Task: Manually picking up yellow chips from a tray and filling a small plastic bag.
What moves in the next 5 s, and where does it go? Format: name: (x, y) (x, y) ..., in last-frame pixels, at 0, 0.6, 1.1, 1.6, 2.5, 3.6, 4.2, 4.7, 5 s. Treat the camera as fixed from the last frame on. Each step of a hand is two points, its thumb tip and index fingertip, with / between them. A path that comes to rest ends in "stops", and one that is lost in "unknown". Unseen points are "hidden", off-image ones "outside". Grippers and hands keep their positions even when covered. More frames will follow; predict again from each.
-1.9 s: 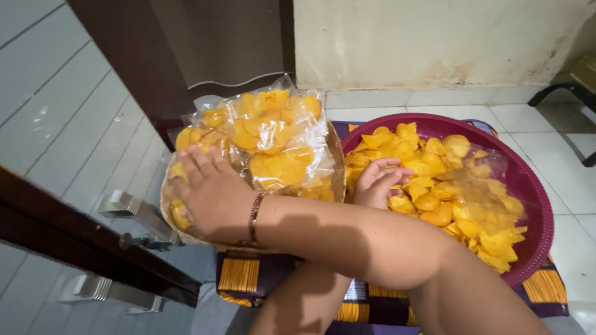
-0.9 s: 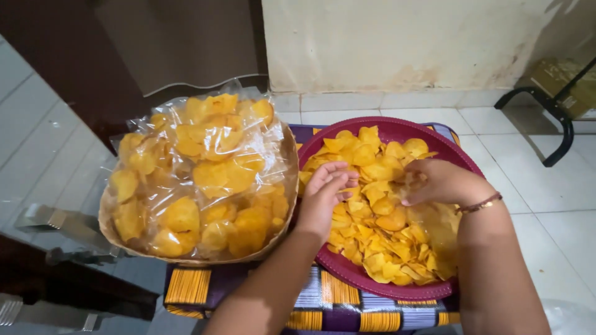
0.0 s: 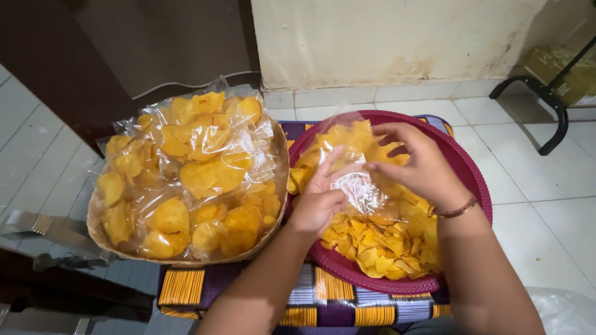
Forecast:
small clear plastic bag: (359, 172) (355, 172) (362, 171) (369, 184) (368, 219) (362, 166) (358, 171) (327, 149) (328, 151)
left hand: (347, 197)/(340, 146) (334, 175)/(331, 162) (326, 163)/(335, 152) (340, 174)/(334, 171) (344, 169)/(353, 159) (328, 158)/(345, 149) (342, 165)/(353, 152) (310, 156)/(317, 143) (310, 155)/(321, 142)
right hand: (371, 167)/(373, 132) (381, 164)/(377, 145) (397, 143)/(390, 139) (411, 154)/(413, 134) (361, 189)/(361, 181) (371, 178)/(356, 154) (377, 177)/(355, 155) (370, 218)/(360, 196) (383, 232)/(364, 199)

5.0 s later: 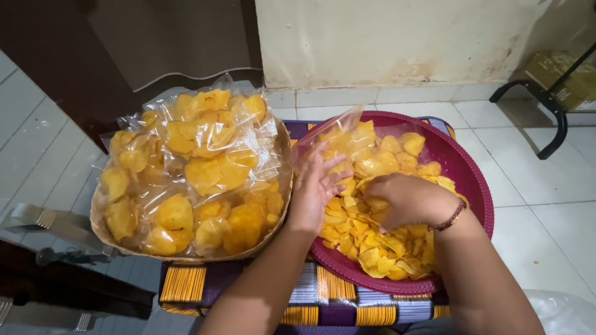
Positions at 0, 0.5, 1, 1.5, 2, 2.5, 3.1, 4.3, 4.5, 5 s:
small clear plastic bag: (333, 149) (333, 149) (334, 150) (336, 146) (362, 157) (347, 146) (341, 141) (364, 166) (359, 164) (341, 149)
oval yellow chip: hidden hidden hidden (382, 153) (377, 152) (344, 161) (336, 160) (369, 187) (366, 187) (338, 165)
round brown-edged yellow chip: hidden hidden hidden (362, 214) (362, 214) (362, 214) (367, 217) (363, 159) (351, 156) (311, 145)
left hand: (315, 153)/(325, 140) (314, 153)/(326, 140) (314, 155)/(326, 142) (313, 155)/(324, 141) (334, 160)/(350, 151) (311, 152)/(331, 142) (305, 155)/(322, 143) (348, 170)/(362, 178) (347, 169)/(363, 174) (314, 155)/(332, 154)
right hand: (386, 231)/(367, 197) (381, 218)/(377, 209) (384, 213)/(377, 209) (395, 169)/(384, 154) (394, 155)/(387, 139) (409, 154)/(399, 145) (372, 230)/(359, 210) (380, 159)/(378, 150) (377, 164)/(370, 152) (382, 176)/(371, 165)

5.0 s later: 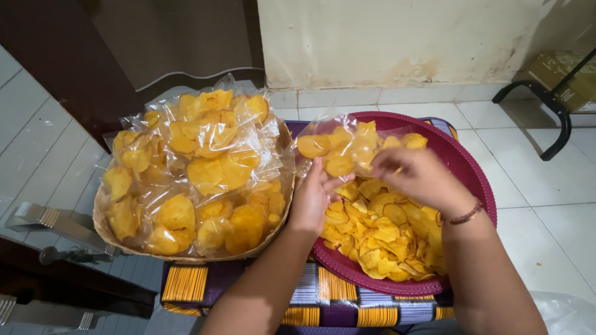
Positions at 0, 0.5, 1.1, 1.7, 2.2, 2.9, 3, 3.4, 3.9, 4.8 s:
small clear plastic bag: (343, 149) (348, 148) (347, 148) (358, 149) (355, 160) (341, 146) (341, 146) (343, 148) (348, 150) (358, 155)
oval yellow chip: (340, 166) (342, 167) (343, 167) (349, 171) (361, 183) hidden hidden hidden hidden hidden
round brown-edged yellow chip: (313, 145) (318, 146) (318, 146) (326, 147) (345, 153) (331, 161) (330, 161) (332, 164) (340, 169) (349, 174)
dark yellow chip: hidden hidden hidden hidden hidden hidden hidden hidden (401, 139) (363, 160)
left hand: (316, 155)/(334, 154) (319, 158)/(334, 154) (318, 158)/(337, 155) (324, 157)/(342, 155) (339, 164)/(355, 171) (313, 156)/(337, 154) (314, 152)/(335, 147) (316, 154)/(331, 148) (329, 157)/(339, 148) (342, 164)/(346, 156)
right hand: (384, 177)/(373, 166) (367, 238)/(354, 218) (374, 205)/(366, 208) (414, 141)/(406, 125) (378, 161)/(369, 154) (369, 231)/(361, 209) (371, 235)/(360, 212) (378, 212)/(370, 211) (408, 139)/(412, 123) (414, 142)/(411, 129)

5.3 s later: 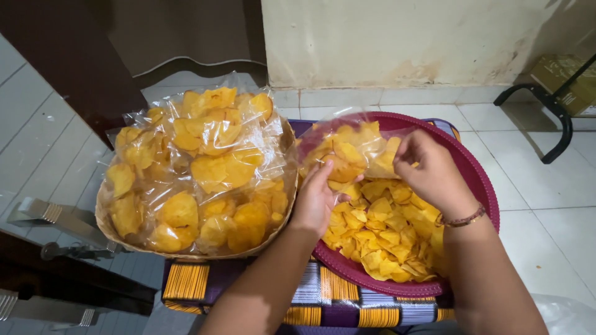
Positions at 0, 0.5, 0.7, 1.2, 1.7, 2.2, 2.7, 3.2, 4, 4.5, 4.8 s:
small clear plastic bag: (349, 152) (352, 152) (353, 153) (352, 152) (352, 153) (348, 155) (365, 158) (368, 168) (356, 157) (350, 147) (352, 151)
round brown-edged yellow chip: (341, 169) (344, 172) (343, 171) (343, 171) (342, 172) (340, 171) (352, 178) (361, 186) hidden hidden hidden
thin yellow chip: hidden hidden hidden hidden hidden (386, 173) (397, 149) (374, 173) hidden hidden hidden
left hand: (329, 160)/(337, 154) (334, 162)/(341, 157) (333, 163)/(341, 157) (333, 164)/(341, 156) (333, 162)/(341, 157) (328, 160)/(336, 159) (345, 168)/(351, 162) (353, 175)/(361, 172) (353, 186)/(353, 166) (347, 179)/(343, 158) (353, 184)/(343, 164)
right hand: (399, 166)/(401, 155) (372, 241)/(359, 221) (370, 248)/(350, 215) (369, 247)/(356, 230) (374, 223)/(365, 222) (393, 182)/(392, 176) (408, 155)/(410, 146) (395, 155)/(401, 145) (387, 165)/(390, 161) (382, 246)/(366, 212) (389, 255)/(369, 232)

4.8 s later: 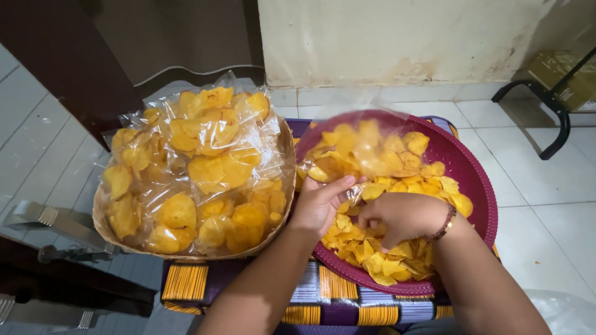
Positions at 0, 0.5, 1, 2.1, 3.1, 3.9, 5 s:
small clear plastic bag: (348, 149) (346, 145) (366, 160) (368, 170) (358, 157) (368, 160) (365, 161)
small bunch of yellow chips: (374, 226) (381, 194) (431, 129) (410, 145) (395, 154) (383, 146) (370, 170)
left hand: (350, 181)/(340, 161) (344, 177)/(340, 166) (358, 192)/(349, 180) (361, 201)/(360, 182) (351, 187)/(343, 167) (357, 194)/(348, 167) (358, 181)/(347, 157)
right hand: (387, 252)/(367, 229) (386, 205)/(376, 199) (433, 129)/(438, 122) (411, 148)/(413, 140) (430, 125)/(424, 120) (402, 154)/(415, 126) (389, 163)/(383, 141)

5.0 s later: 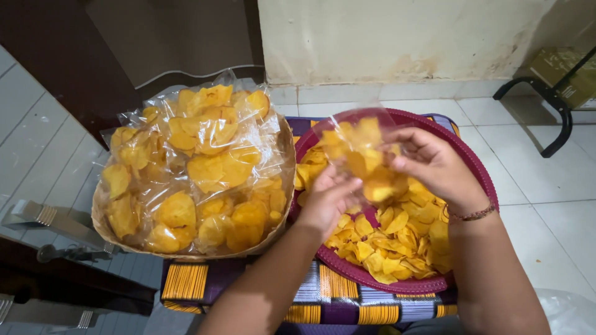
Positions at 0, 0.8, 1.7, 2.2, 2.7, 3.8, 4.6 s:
small clear plastic bag: (365, 158) (367, 165) (368, 175) (370, 177) (382, 179) (381, 159) (370, 172)
small bunch of yellow chips: (371, 167) (372, 177) (370, 192) (367, 189) (384, 189) (383, 157) (368, 172)
left hand: (359, 179)/(347, 155) (361, 186)/(347, 157) (353, 178)/(349, 162) (332, 158)/(352, 151) (347, 166)/(351, 154) (358, 185)/(348, 161) (363, 182)/(340, 150)
right hand: (389, 160)/(384, 138) (377, 202)/(370, 161) (373, 218)/(359, 175) (385, 164)/(372, 163) (406, 147)/(388, 135) (415, 171)/(394, 140) (380, 186)/(375, 156)

